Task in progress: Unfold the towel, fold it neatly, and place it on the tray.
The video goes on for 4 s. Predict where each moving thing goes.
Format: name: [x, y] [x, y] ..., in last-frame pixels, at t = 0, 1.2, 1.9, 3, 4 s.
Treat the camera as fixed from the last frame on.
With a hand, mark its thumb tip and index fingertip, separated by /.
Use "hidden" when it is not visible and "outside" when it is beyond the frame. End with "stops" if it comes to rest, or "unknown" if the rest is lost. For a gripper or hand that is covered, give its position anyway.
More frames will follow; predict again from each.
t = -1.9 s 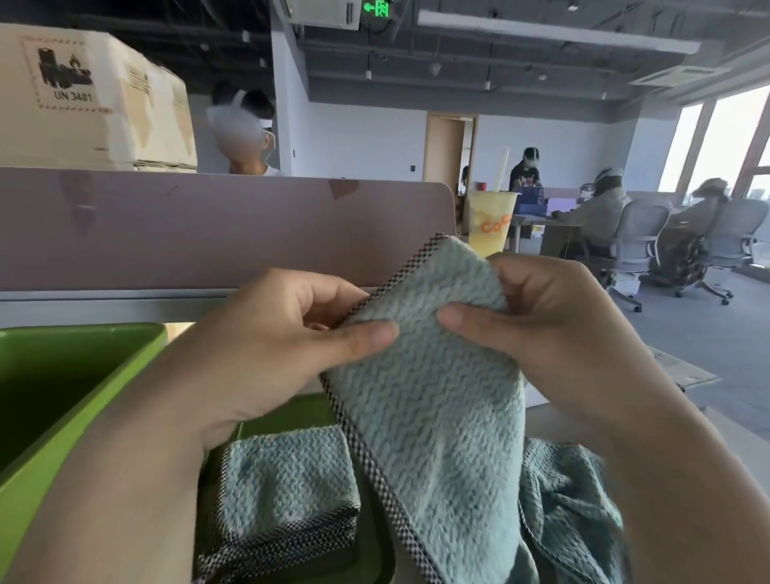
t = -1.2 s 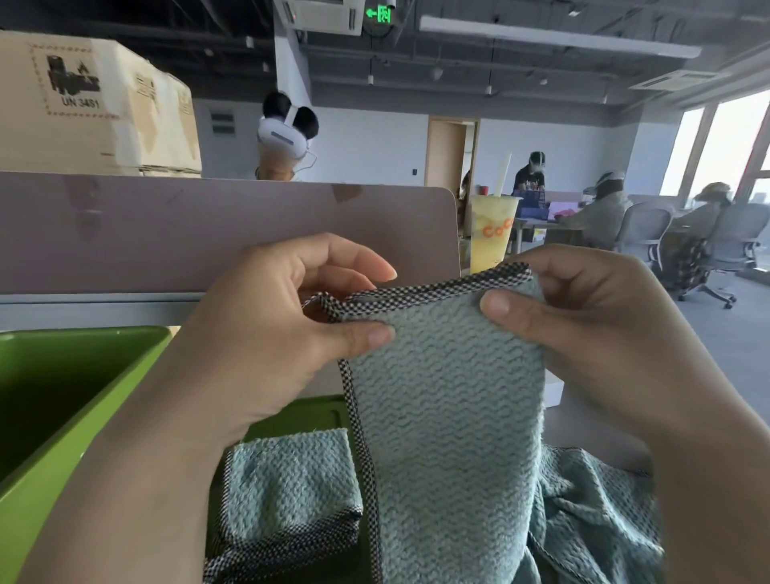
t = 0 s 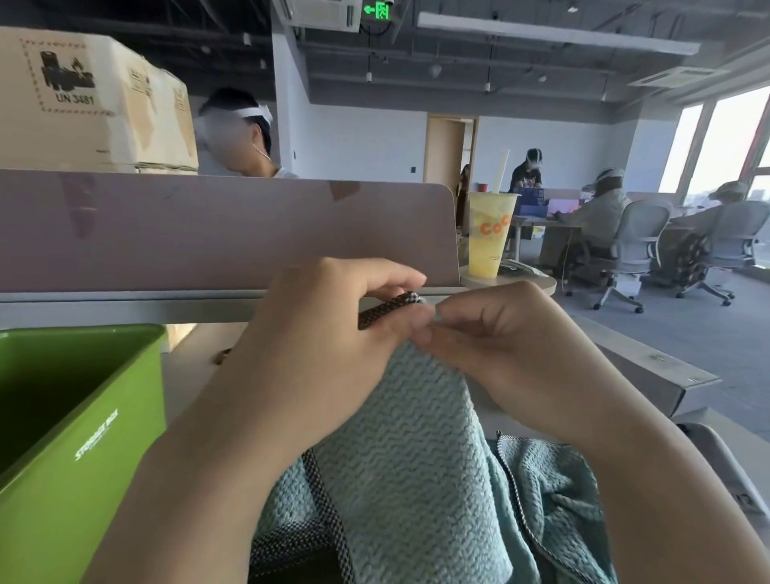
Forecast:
teal towel with checkered trim: [409, 464] [382, 383] [371, 407] [416, 387] [413, 375]
left hand: [436, 310]/[438, 282] [391, 223]/[414, 224] [346, 206]/[363, 204] [408, 292]/[396, 261] [397, 310]/[379, 264]
right hand: [402, 323]/[427, 356] [391, 414]/[395, 417] [374, 416]/[365, 411] [447, 303]/[419, 304] [467, 312]/[456, 285]

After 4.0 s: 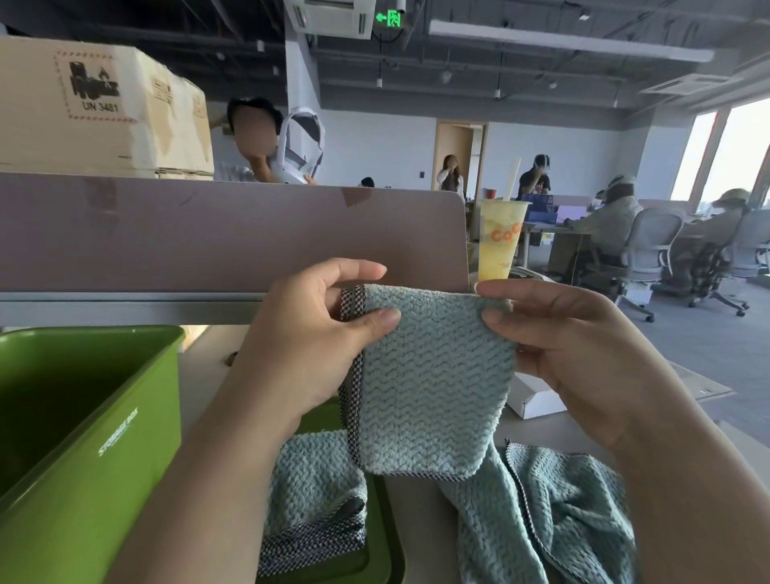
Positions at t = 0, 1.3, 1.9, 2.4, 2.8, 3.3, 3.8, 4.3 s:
teal towel with checkered trim: [426, 380] [429, 401] [432, 383] [428, 384] [432, 371] [460, 358] [434, 350] [333, 412]
left hand: [411, 317]/[394, 271] [384, 285]/[413, 265] [402, 296]/[401, 278] [396, 309]/[388, 282] [398, 295]/[388, 297] [406, 243]/[413, 296] [407, 269]/[416, 310] [291, 437]/[307, 425]
right hand: [480, 320]/[469, 293] [470, 309]/[451, 289] [491, 308]/[477, 290] [483, 326]/[471, 293] [491, 311]/[478, 301] [512, 270]/[498, 293] [463, 312]/[422, 327] [349, 372]/[339, 390]

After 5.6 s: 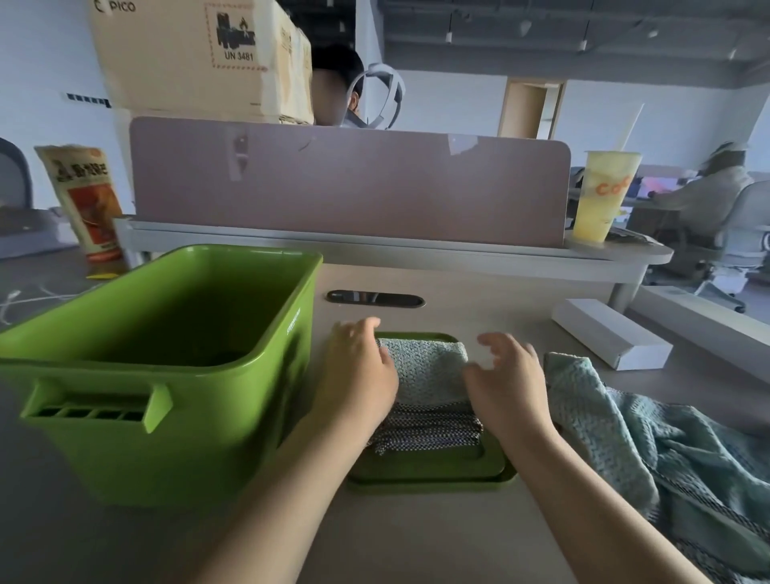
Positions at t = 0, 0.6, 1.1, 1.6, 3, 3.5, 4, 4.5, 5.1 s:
teal towel with checkered trim: [426, 379] [411, 391] stops
teal towel with checkered trim: [596, 427] [596, 427] [596, 427] [596, 427] [624, 385] [625, 349] [640, 343] [686, 333] [646, 346]
left hand: [381, 341]/[373, 311] [392, 374]/[394, 343] [397, 369]/[395, 348] [395, 371]/[395, 351] [600, 297]/[602, 310] [610, 284]/[591, 280] [690, 265]/[671, 295] [668, 285]/[649, 262] [581, 247]/[576, 285]
right hand: [471, 361]/[475, 332] [419, 363]/[415, 341] [420, 367]/[418, 346] [419, 369]/[416, 350] [603, 319]/[595, 320] [616, 307]/[604, 295] [622, 292]/[600, 286] [627, 245]/[620, 215] [674, 256]/[649, 266]

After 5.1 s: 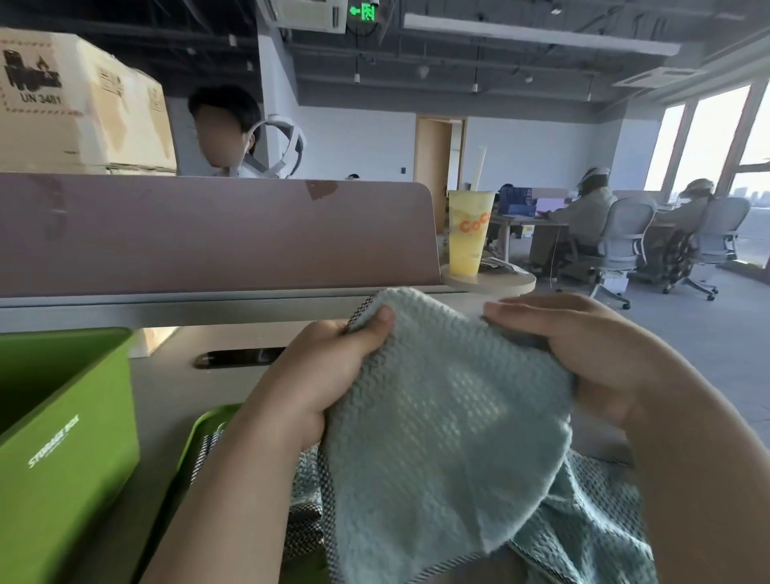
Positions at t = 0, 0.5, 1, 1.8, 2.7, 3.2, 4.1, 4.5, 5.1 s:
teal towel with checkered trim: [439, 434] [461, 408] [418, 360] [434, 387] [419, 365] [413, 352] [461, 401] [423, 400] [398, 407]
left hand: [398, 308]/[404, 347] [373, 299]/[418, 349] [326, 284]/[364, 302] [321, 293]/[319, 298] [324, 307]/[313, 299] [312, 279]/[302, 294] [431, 326]/[431, 310] [421, 323]/[414, 291] [397, 248]/[412, 273]
right hand: [478, 314]/[469, 321] [497, 299]/[463, 315] [509, 317]/[467, 303] [518, 316]/[517, 305] [531, 337]/[527, 314] [535, 328]/[532, 334] [476, 303]/[459, 290] [489, 273]/[469, 268] [467, 298]/[434, 308]

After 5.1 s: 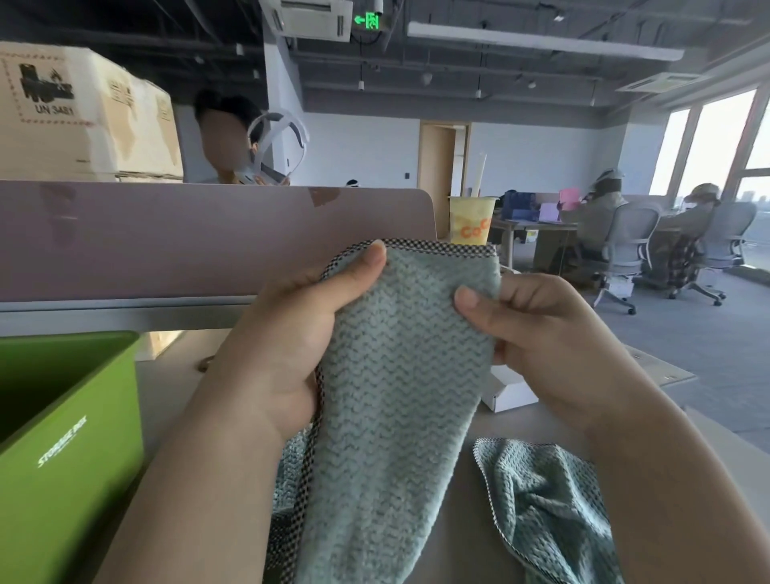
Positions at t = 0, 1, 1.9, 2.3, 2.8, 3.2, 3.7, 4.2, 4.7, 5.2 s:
teal towel with checkered trim: [395, 409] [405, 391] [389, 370] [399, 355] [363, 341] [372, 353] [419, 372] [417, 348] [422, 347] [410, 340]
left hand: [394, 255]/[409, 279] [388, 291]/[400, 292] [335, 258]/[366, 264] [340, 276]/[371, 272] [312, 276]/[343, 281] [317, 283]/[344, 282] [354, 254]/[326, 233] [388, 298]/[376, 273] [393, 259]/[381, 277] [358, 251]/[389, 278]
right hand: [462, 304]/[431, 313] [448, 288]/[417, 309] [437, 326]/[412, 340] [434, 325]/[408, 332] [411, 357]/[392, 359] [433, 323]/[400, 330] [460, 305]/[443, 278] [467, 299]/[456, 266] [477, 265]/[464, 278] [443, 299]/[409, 310]

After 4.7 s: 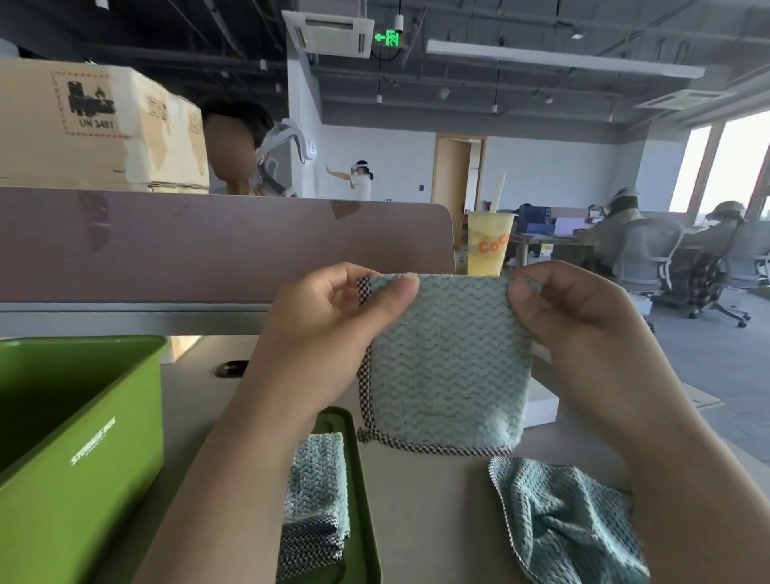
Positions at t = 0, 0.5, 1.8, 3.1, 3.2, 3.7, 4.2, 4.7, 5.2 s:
teal towel with checkered trim: [445, 364] [432, 356] [278, 460] [273, 495] stops
teal towel with checkered trim: [565, 520] [565, 520] [565, 520] [565, 520] [565, 520] [565, 520] [565, 520] outside [598, 583]
left hand: [422, 277]/[407, 293] [384, 267]/[412, 293] [243, 458]/[239, 448] [259, 468]/[267, 428] [261, 470]/[267, 434] [260, 472]/[268, 437] [259, 472]/[261, 437] [428, 491]/[435, 417] [499, 520]/[494, 471]
right hand: [501, 284]/[488, 297] [466, 317]/[431, 326] [304, 459]/[300, 481] [289, 458]/[292, 428] [290, 460]/[295, 429] [293, 465]/[296, 433] [295, 464]/[296, 433] [524, 505]/[538, 475] [630, 535]/[609, 530]

